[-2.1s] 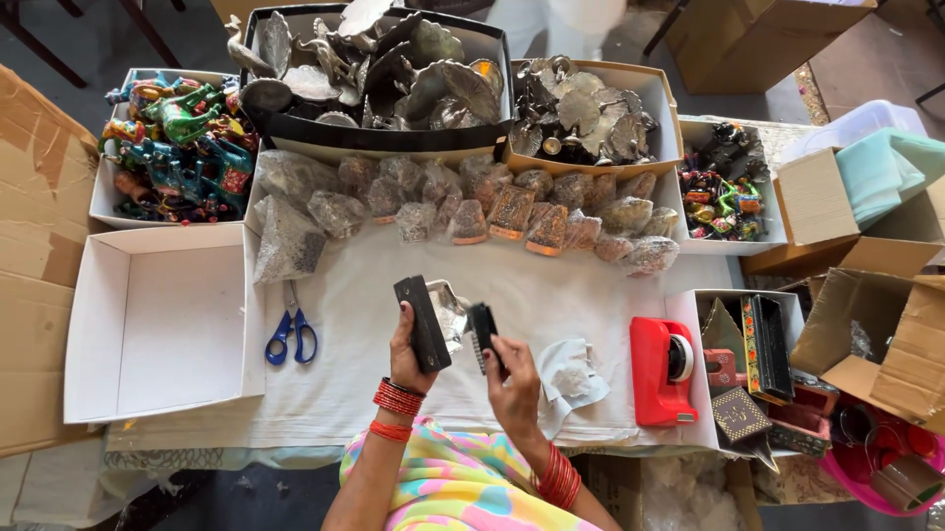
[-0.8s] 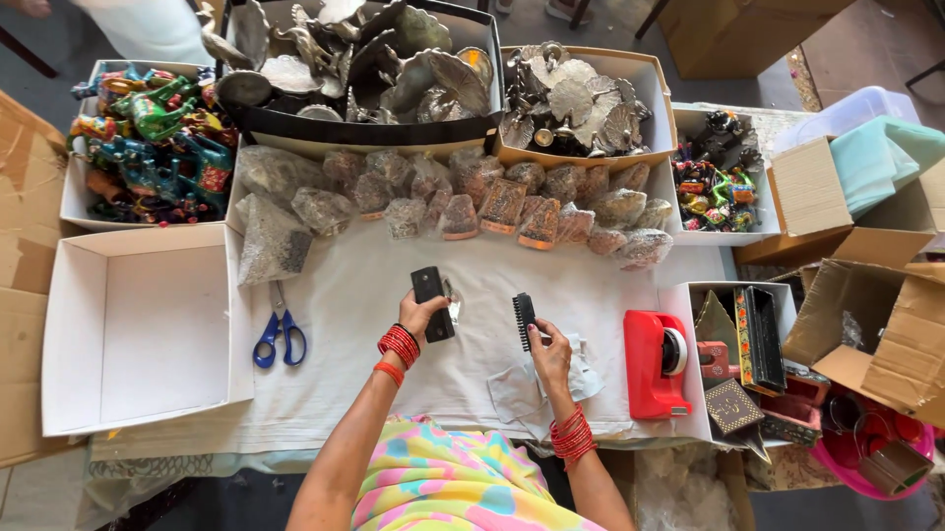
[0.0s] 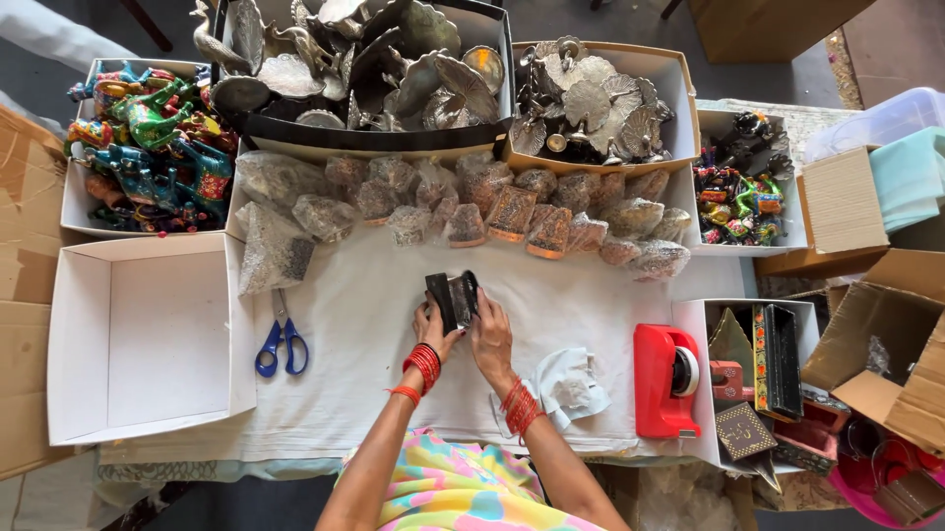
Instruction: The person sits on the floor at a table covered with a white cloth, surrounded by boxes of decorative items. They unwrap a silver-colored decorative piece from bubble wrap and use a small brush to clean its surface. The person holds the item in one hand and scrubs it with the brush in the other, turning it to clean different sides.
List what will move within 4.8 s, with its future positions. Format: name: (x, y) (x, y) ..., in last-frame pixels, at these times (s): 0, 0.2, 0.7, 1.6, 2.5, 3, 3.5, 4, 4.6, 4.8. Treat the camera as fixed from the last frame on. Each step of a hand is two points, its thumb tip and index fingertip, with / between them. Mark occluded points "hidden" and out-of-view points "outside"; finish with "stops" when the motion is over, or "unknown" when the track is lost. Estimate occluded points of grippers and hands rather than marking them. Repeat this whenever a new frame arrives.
small black brush: (468, 294) (453, 280) (467, 278) (474, 293) (470, 288) (466, 301) (472, 298) (472, 283) (464, 302) (463, 327)
left hand: (463, 332)/(424, 291) (456, 331)/(420, 291) (453, 326)/(431, 283) (456, 319)/(439, 277) (453, 320)/(437, 272) (457, 303)/(444, 284) (456, 330)/(449, 283) (453, 331)/(447, 287) stops
right hand: (478, 318)/(481, 286) (467, 301)/(465, 271) (472, 301)/(469, 274) (476, 319)/(474, 290) (470, 310)/(472, 287) (462, 318)/(467, 301) (474, 323)/(470, 312) (470, 308)/(478, 280) (465, 329)/(462, 301) (474, 354)/(464, 325)

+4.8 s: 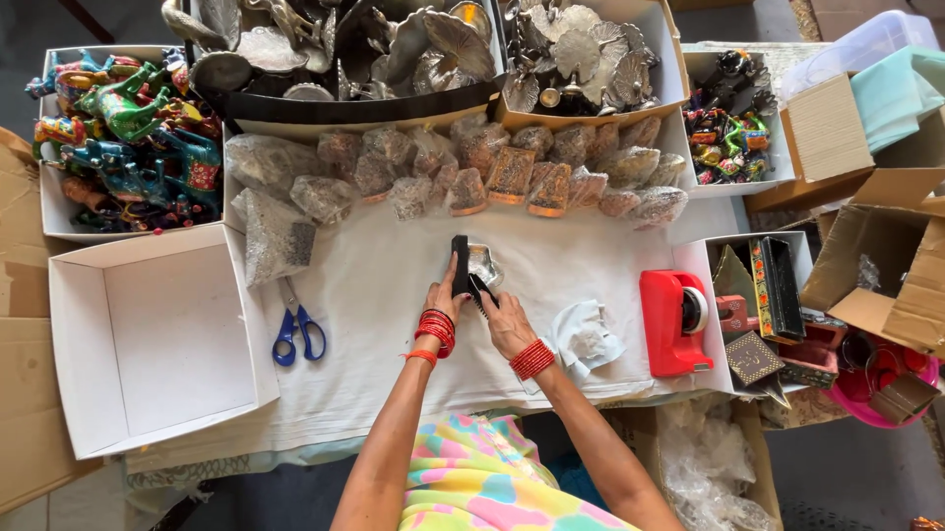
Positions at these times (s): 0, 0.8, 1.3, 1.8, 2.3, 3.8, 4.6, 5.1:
silver figurine on black base: (471, 265) (459, 263) (460, 264) (458, 261) (460, 261) (460, 265) (446, 265) (468, 268)
small black brush: (481, 292) (474, 264) (473, 269) (475, 275) (480, 273) (486, 248) (515, 312) (518, 285)
left hand: (466, 298)/(452, 253) (464, 296)/(446, 254) (465, 296)/(444, 254) (465, 293)/(444, 253) (466, 293)/(443, 251) (469, 296)/(446, 254) (480, 271)/(482, 255) (457, 276)/(441, 253)
right hand: (495, 317)/(482, 290) (483, 292)/(473, 263) (478, 294)/(476, 268) (482, 299)/(478, 274) (495, 299)/(487, 272) (497, 274)/(491, 243) (518, 328)/(521, 311) (518, 301)/(537, 279)

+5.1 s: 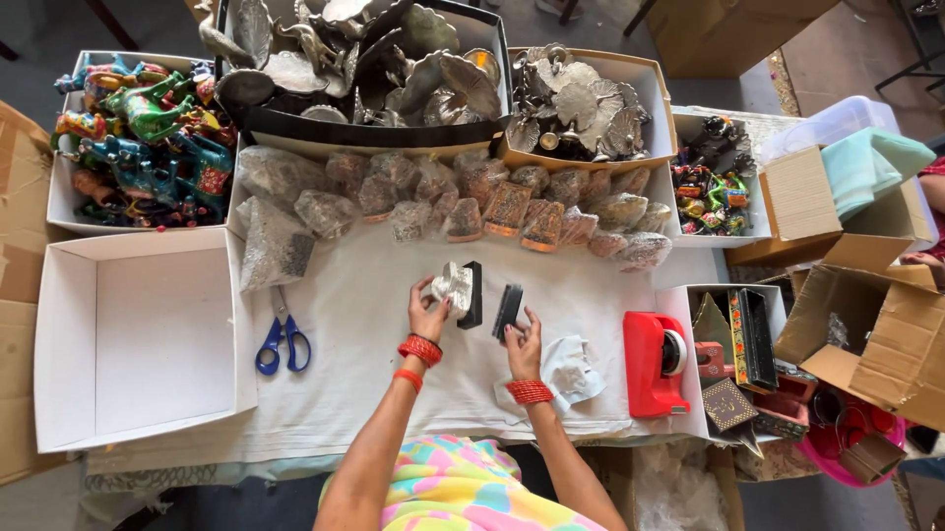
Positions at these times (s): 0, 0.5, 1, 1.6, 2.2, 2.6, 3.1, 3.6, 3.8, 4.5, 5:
small black brush: (508, 311) (473, 292) (471, 307) (468, 317) (465, 319) (466, 286) (465, 278) (469, 298) (462, 277) (465, 285) (458, 274)
left hand: (450, 299)/(435, 276) (455, 309)/(453, 305) (448, 309)/(448, 314) (446, 310)/(446, 311) (444, 310)/(445, 310) (443, 309)/(444, 312) (444, 310)/(444, 315) (443, 314)/(444, 319) (441, 314)/(442, 317) (443, 312)/(444, 316) (449, 310)/(449, 313)
right hand: (508, 327)/(527, 307) (476, 313)/(484, 288) (474, 331)/(480, 308) (471, 343)/(471, 322) (475, 347)/(472, 318) (476, 318)/(472, 283) (479, 305)/(474, 279) (479, 326)/(471, 296) (475, 306)/(467, 281) (474, 314)/(469, 282) (473, 303)/(469, 272)

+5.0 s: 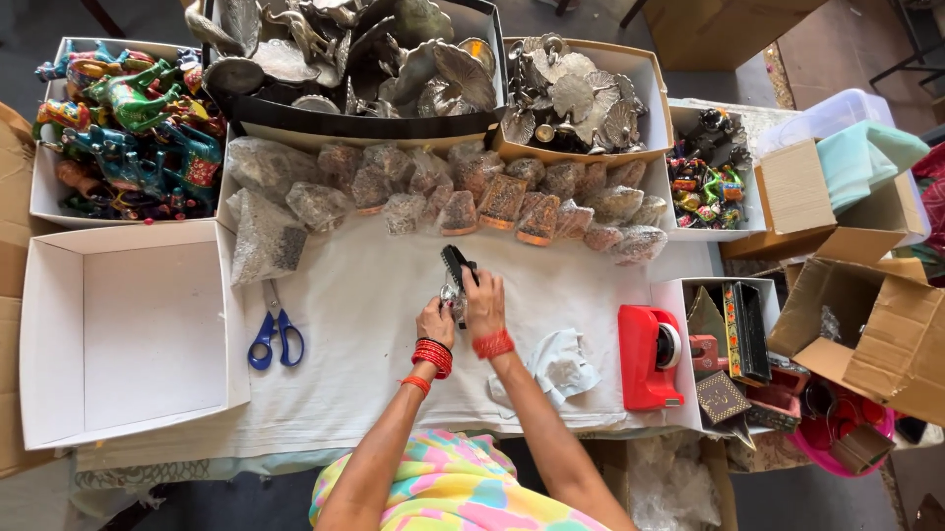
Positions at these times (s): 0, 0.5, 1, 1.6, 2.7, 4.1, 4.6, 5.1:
small black brush: (458, 267) (464, 286) (475, 306) (479, 314) (470, 301) (472, 322) (517, 259) (493, 314)
right hand: (473, 297)/(469, 265) (469, 312)/(464, 288) (488, 338)/(478, 305) (492, 348)/(480, 314) (481, 333)/(476, 302) (484, 360)/(476, 326) (518, 277)/(518, 266) (495, 335)/(507, 308)

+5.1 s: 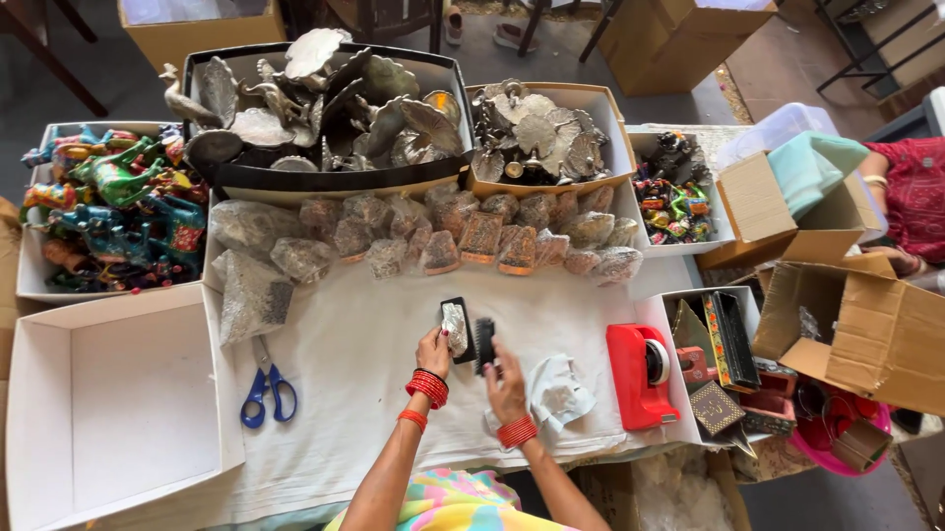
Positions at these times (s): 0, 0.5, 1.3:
small black brush: (486, 344) (459, 312) (511, 331)
right hand: (490, 364)/(499, 336) (469, 333)/(470, 303) (510, 347)/(524, 322)

